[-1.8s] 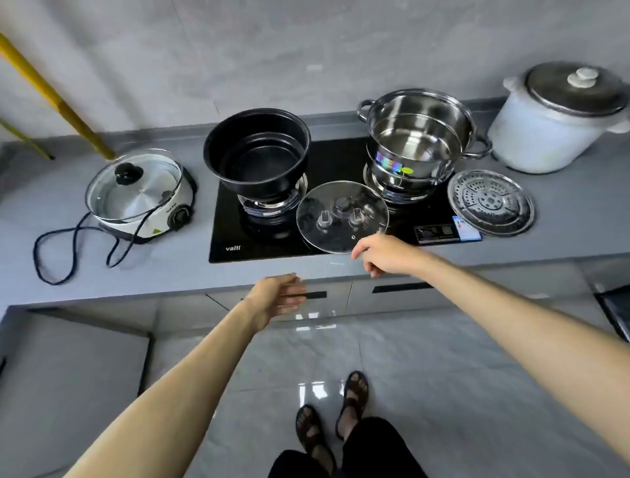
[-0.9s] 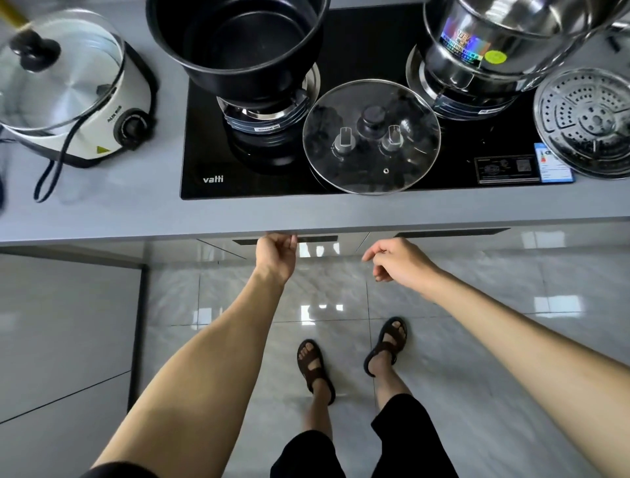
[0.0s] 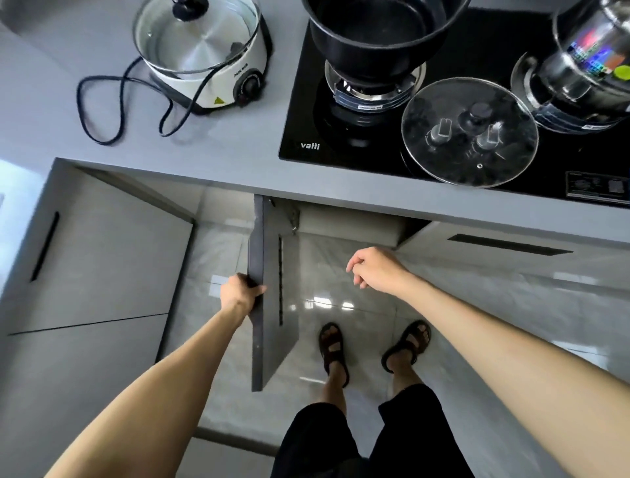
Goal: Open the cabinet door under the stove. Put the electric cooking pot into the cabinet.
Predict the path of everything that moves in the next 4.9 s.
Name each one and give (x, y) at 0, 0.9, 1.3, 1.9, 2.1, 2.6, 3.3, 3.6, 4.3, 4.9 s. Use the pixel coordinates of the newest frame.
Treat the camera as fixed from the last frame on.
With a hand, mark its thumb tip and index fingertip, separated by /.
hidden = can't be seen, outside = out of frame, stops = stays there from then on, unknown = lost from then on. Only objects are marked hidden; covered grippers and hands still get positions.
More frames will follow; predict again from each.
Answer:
gray cabinet door: (274, 291) (246, 266) (257, 262) stops
gray cabinet door: (502, 251) (502, 251) (502, 251) (510, 251) (495, 255) (541, 332) (583, 341) (581, 341) (563, 298) (563, 298)
left hand: (266, 288)/(253, 291) (309, 263)/(306, 260) (424, 259)/(417, 260) (472, 272)/(463, 273) (487, 275)/(482, 278) (594, 295)/(586, 302) (620, 306)/(606, 311) outside/(618, 312) (490, 252)/(484, 258) (213, 153)/(220, 159)
right hand: (361, 267)/(349, 274) (430, 268)/(418, 262) (512, 253)/(506, 241) (540, 247)/(557, 245) (551, 257)/(552, 259) (629, 361)/outside outside outside (564, 255)/(546, 257) (309, 155)/(313, 157)

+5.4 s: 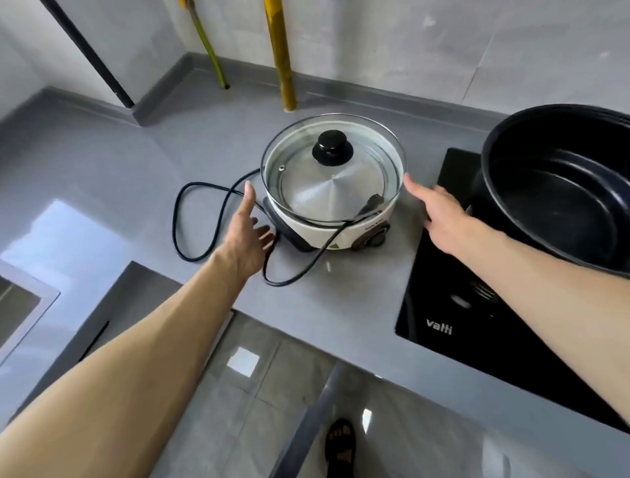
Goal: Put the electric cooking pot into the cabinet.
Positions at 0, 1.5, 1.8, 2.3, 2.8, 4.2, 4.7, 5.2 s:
glass lid with large black knob: (333, 167) (335, 140) (475, 70) outside outside (480, 114) stops
black power cord: (224, 217) (224, 217) (224, 217) (224, 217) (224, 217) (234, 210) (235, 226) (244, 238)
left hand: (258, 182)/(267, 219) (279, 129)/(266, 146) (340, 80)/(357, 81) (525, 162)/(523, 173) (507, 181)/(500, 174) (232, 241)/(208, 195) (237, 208)/(225, 191) (219, 217)/(200, 234)
right hand: (402, 169)/(418, 182) (333, 104)/(345, 87) (465, 19)/outside outside (604, 156)/(617, 140) (333, 252)/(323, 236) (321, 219)/(321, 216) (342, 164)/(346, 165)

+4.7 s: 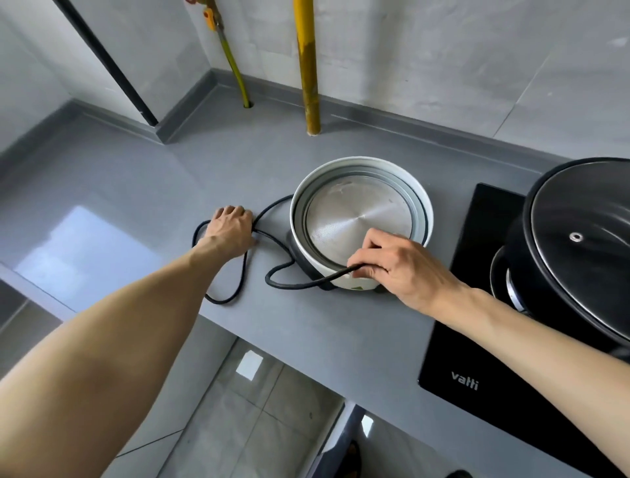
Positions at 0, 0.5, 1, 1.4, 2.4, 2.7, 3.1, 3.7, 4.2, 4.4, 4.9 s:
white electric cooking pot base: (360, 222) (360, 222) (360, 222) (360, 222) (360, 222) (358, 224) (359, 225) (350, 245) (420, 367) outside outside
black power cord: (254, 251) (262, 264) (274, 264) (276, 268) (275, 266) (297, 259) (295, 273) (282, 292) (292, 357) (310, 417) outside
left hand: (258, 239)/(247, 219) (241, 250)/(220, 266) (229, 259)/(234, 273) (261, 273)/(266, 284) (269, 264)/(276, 269) (298, 242)/(301, 256) (303, 231)/(314, 263) (285, 235)/(296, 280) (336, 386)/(339, 409) outside outside
right hand: (351, 273)/(351, 269) (374, 213)/(376, 211) (326, 223)/(316, 231) (272, 293)/(272, 305) (285, 290)/(276, 281) (399, 190)/(430, 181) (407, 172)/(419, 193) (424, 202)/(415, 216) (573, 348)/(527, 336) outside/(629, 472) outside

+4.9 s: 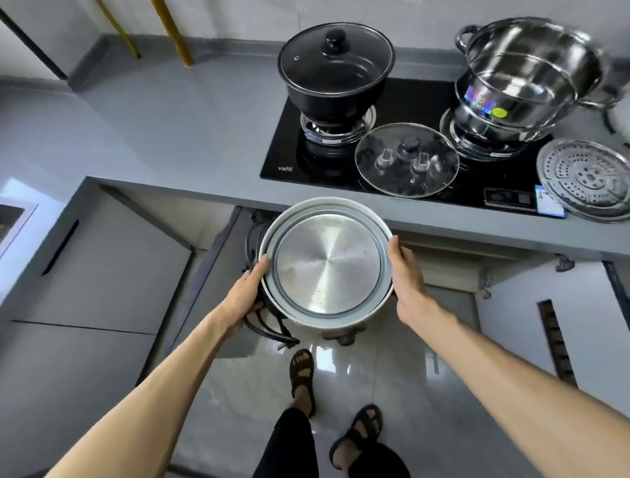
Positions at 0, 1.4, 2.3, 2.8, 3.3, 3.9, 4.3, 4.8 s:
white electric cooking pot base: (328, 264) (342, 266) (339, 237) (336, 235) (344, 236) stops
black power cord: (261, 315) (311, 277) (313, 244) (311, 243) (318, 242) (313, 242) stops
left hand: (269, 253)/(272, 269) (316, 254)/(319, 261) (310, 224)/(314, 231) (310, 227)/(312, 229) (320, 227)/(322, 231) (313, 233)/(310, 235) (312, 245)/(304, 236) (308, 251)/(308, 248)
right hand: (392, 236)/(387, 244) (365, 265)/(369, 262) (359, 234)/(362, 232) (356, 234)/(360, 233) (365, 234)/(367, 234) (325, 260)/(328, 249) (327, 261)/(324, 252) (317, 260)/(319, 245)

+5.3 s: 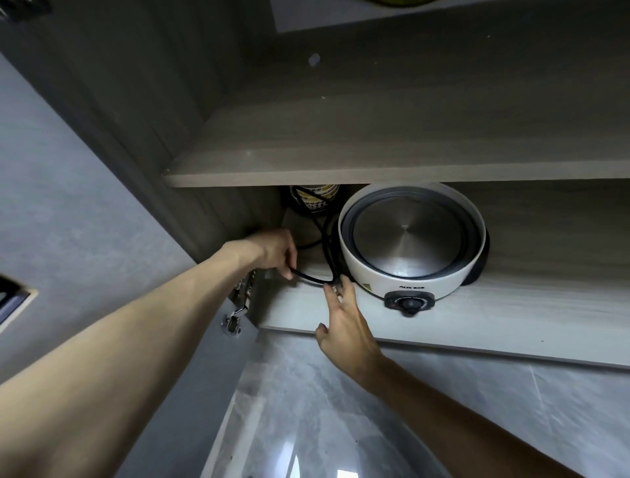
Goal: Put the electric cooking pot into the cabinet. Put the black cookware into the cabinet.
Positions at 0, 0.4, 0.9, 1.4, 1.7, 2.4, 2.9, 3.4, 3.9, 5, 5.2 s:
black power cord: (317, 256) (307, 248) (295, 227) (304, 236) stops
left hand: (288, 279)/(291, 269) (284, 283)/(287, 253) (325, 282)/(321, 243) (389, 298)/(375, 293) (542, 315)/(494, 302) unknown
right hand: (320, 324)/(324, 283) (318, 307)/(317, 267) (370, 305)/(361, 301) (456, 327)/(460, 330) (615, 338)/(605, 345) unknown

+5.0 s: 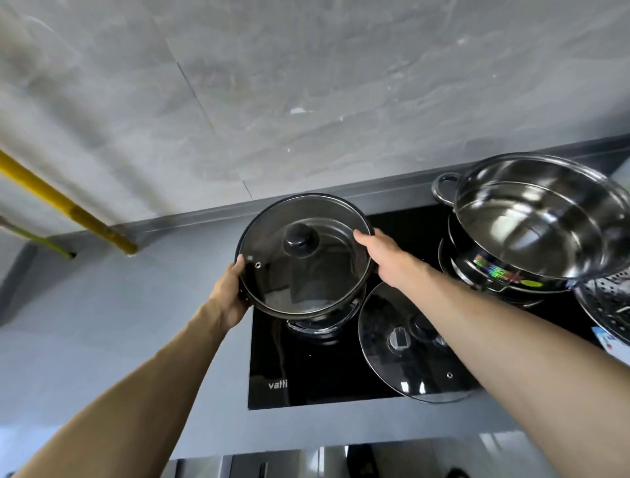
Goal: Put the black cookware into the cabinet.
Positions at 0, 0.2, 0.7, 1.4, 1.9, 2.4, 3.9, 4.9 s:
glass lid with large black knob: (305, 253) (305, 253) (305, 239) outside outside outside (367, 378) (324, 365)
black cooking pot: (305, 259) (305, 259) (306, 246) outside outside outside (367, 383) (325, 370)
left hand: (245, 257)/(263, 261) (247, 254)/(271, 259) (237, 240)/(257, 242) outside/(400, 476) outside (396, 468)/(408, 464) (323, 381)/(336, 380) (297, 377)/(294, 369)
right hand: (351, 231)/(353, 234) (351, 231)/(353, 235) (365, 222)/(369, 222) outside/(586, 458) outside outside/(519, 469) (408, 373)/(404, 366) (352, 364)/(355, 353)

